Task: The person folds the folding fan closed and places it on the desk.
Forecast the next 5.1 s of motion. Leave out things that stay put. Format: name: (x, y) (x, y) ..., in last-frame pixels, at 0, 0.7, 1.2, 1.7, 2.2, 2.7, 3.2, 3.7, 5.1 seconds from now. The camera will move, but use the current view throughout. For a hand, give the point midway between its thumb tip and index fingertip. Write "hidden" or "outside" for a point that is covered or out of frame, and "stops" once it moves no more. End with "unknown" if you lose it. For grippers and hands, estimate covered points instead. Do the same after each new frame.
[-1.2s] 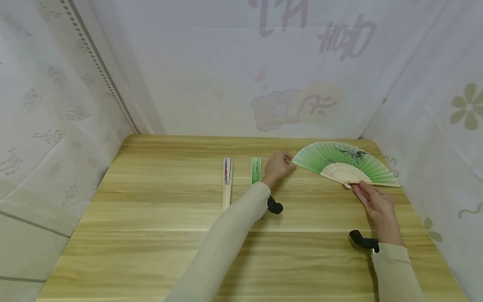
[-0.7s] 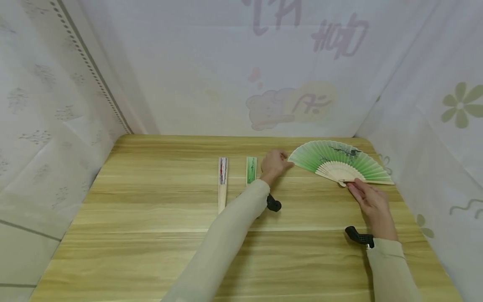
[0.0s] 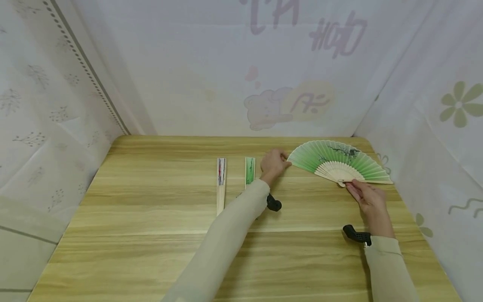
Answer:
green folding fan with bamboo ribs: (339, 162) (340, 162) (340, 162) (341, 155) (325, 147) (296, 143) (262, 143) (262, 142) (266, 141)
left hand: (284, 161) (284, 162) (283, 162) (280, 155) (264, 148) (233, 150) (196, 156) (196, 157) (204, 150)
right hand: (348, 181) (348, 181) (349, 181) (350, 179) (336, 171) (313, 168) (279, 165) (284, 162) (285, 162)

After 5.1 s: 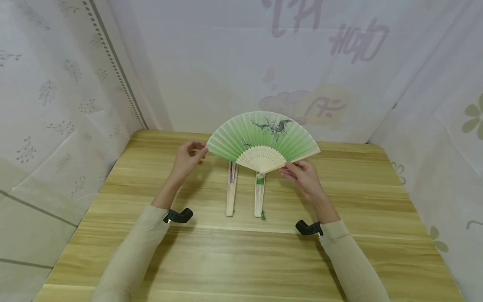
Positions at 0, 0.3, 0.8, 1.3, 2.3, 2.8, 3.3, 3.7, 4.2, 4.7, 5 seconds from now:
left hand: (200, 148) (202, 143) (204, 140) (207, 138) (218, 127) (223, 127) (226, 125) (230, 124) (236, 121) (241, 121) (245, 120)
right hand: (280, 164) (280, 163) (281, 161) (279, 161) (274, 157) (272, 157) (269, 158) (267, 158) (265, 158) stops

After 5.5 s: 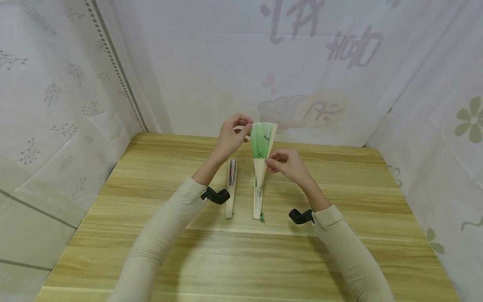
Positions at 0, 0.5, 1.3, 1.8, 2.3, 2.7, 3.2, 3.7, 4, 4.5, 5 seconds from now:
green folding fan with bamboo ribs: (262, 154) (261, 156) (261, 157) (261, 159) (260, 160) (262, 161) (262, 162) (263, 161) (263, 163) (269, 163) (278, 175)
left hand: (246, 124) (244, 125) (246, 125) (246, 126) (247, 127) (250, 131) (251, 137) (253, 137) (251, 138) (259, 160) (268, 175)
right hand: (260, 161) (259, 164) (259, 164) (258, 165) (257, 166) (258, 167) (258, 167) (258, 167) (259, 166) (265, 164) (276, 174)

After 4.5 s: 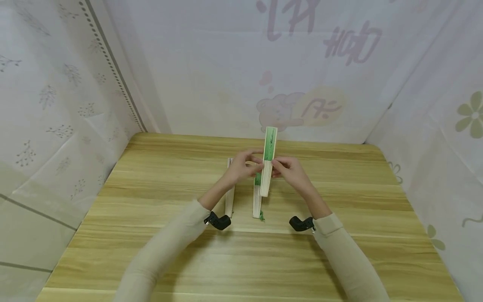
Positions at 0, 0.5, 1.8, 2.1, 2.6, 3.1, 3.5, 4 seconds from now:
green folding fan with bamboo ribs: (268, 161) (277, 173) (286, 191) (288, 192) stops
left hand: (258, 159) (268, 173) (277, 192) (279, 194) stops
right hand: (264, 163) (275, 172) (284, 193) (286, 195) stops

